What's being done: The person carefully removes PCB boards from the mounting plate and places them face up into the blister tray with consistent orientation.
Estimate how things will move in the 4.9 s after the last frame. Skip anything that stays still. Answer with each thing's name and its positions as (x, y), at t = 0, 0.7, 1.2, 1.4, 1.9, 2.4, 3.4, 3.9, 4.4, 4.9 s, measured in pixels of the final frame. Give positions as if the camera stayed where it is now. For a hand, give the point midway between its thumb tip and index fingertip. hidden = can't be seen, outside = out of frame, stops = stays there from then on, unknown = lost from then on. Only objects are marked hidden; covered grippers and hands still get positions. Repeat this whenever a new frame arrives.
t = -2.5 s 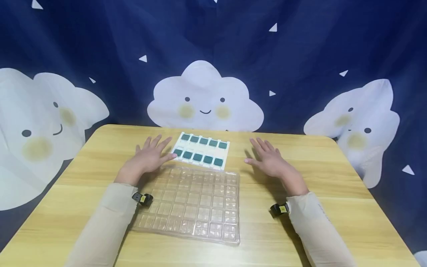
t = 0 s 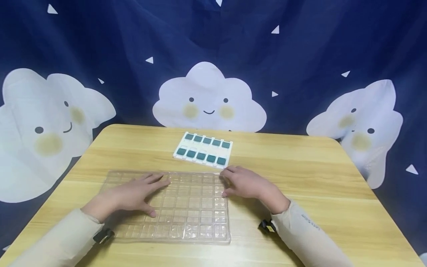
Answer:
white mounting plate: (204, 150) (204, 150) (204, 150) (203, 149) (204, 150) (205, 149) (208, 149) (213, 149) (219, 150) (227, 151)
small green PCB board: (189, 136) (189, 136) (189, 136) (188, 136) (189, 137) (189, 136) (192, 136) (195, 137) (201, 137) (208, 138)
small green PCB board: (198, 139) (198, 139) (198, 139) (197, 138) (197, 138) (198, 139) (200, 138) (205, 139) (210, 139) (218, 141)
left hand: (162, 198) (158, 178) (172, 155) (176, 149) (183, 145) (187, 149) (190, 151) (195, 152) (201, 153) (210, 156)
right hand: (220, 186) (220, 170) (221, 156) (220, 155) (216, 159) (217, 160) (220, 160) (225, 161) (232, 161) (240, 162)

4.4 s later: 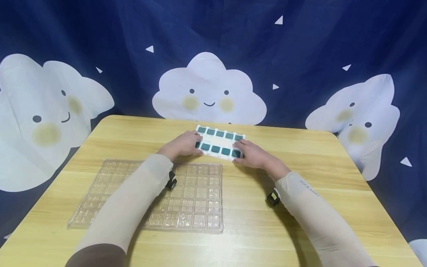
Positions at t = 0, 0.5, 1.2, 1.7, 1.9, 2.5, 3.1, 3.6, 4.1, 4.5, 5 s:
clear plastic blister tray: (155, 194) (155, 194) (155, 194) (155, 194) (160, 195) (165, 195) (170, 196) stops
white mounting plate: (220, 142) (228, 144) (238, 147) (244, 149) (246, 149) (253, 152) (261, 156) (265, 158) (268, 162) (270, 167) (271, 172)
small green PCB board: (202, 130) (209, 131) (218, 135) (225, 137) (226, 137) (232, 141) (240, 144) (243, 147) (245, 150) (247, 155) (248, 159)
small green PCB board: (211, 132) (218, 133) (228, 136) (233, 139) (235, 139) (241, 142) (249, 145) (253, 147) (255, 151) (257, 155) (258, 160)
left hand: (202, 146) (211, 149) (220, 152) (227, 154) (229, 155) (236, 158) (243, 162) (247, 169) (247, 172) (249, 175) unknown
right hand: (232, 153) (240, 155) (251, 156) (259, 158) (261, 159) (269, 162) (278, 164) (283, 167) (286, 171) (289, 176) (291, 182)

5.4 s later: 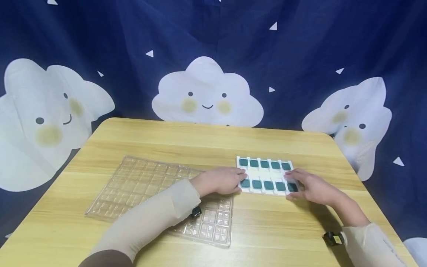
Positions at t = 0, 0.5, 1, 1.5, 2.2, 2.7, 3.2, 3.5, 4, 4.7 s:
clear plastic blister tray: (169, 197) (159, 197) (148, 197) (147, 196) (147, 196) (146, 187) (147, 179) stops
white mounting plate: (266, 175) (258, 176) (247, 176) (246, 176) (246, 176) (246, 175) (245, 177) stops
small green PCB board: (244, 162) (236, 162) (225, 162) (225, 162) (224, 162) (224, 161) (223, 163) stops
small green PCB board: (254, 163) (247, 164) (236, 163) (235, 163) (235, 163) (235, 162) (234, 164) stops
right hand: (285, 187) (278, 189) (267, 188) (265, 188) (266, 188) (266, 189) (266, 190) (266, 192) (266, 191) (270, 191)

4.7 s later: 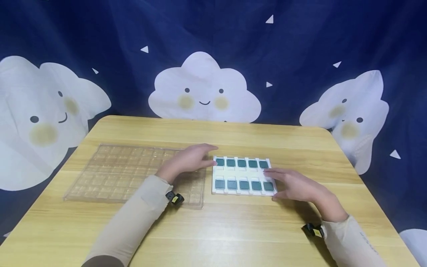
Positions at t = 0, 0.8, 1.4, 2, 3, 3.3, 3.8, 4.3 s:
small green PCB board: (220, 162) (220, 163) (220, 163) (218, 158) (205, 158) stops
left hand: (216, 156) (220, 162) (222, 165) (219, 159) (205, 160) stops

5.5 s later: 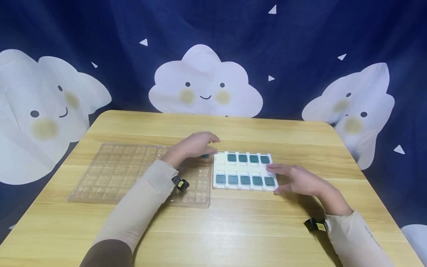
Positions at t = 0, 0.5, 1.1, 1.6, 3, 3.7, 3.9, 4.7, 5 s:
small green PCB board: (232, 158) (232, 158) (233, 157) (232, 158) (224, 150) (209, 147) (205, 147) (194, 150) (194, 151)
left hand: (218, 147) (228, 153) (233, 158) (231, 163) (225, 152) (211, 148) (206, 147) (196, 151) (195, 152)

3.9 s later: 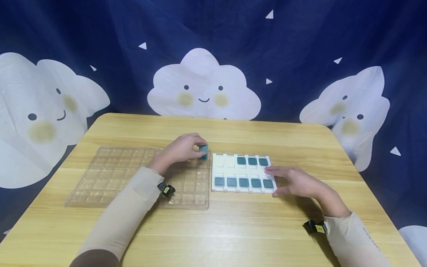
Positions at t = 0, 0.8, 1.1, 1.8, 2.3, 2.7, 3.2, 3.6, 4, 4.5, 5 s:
small green PCB board: (204, 149) (193, 152) (192, 154) (193, 158) (194, 158) (193, 156) stops
left hand: (205, 149) (194, 153) (193, 154) (193, 158) (192, 158) (191, 157) (196, 154) (202, 160) (209, 166) (218, 177) (222, 182)

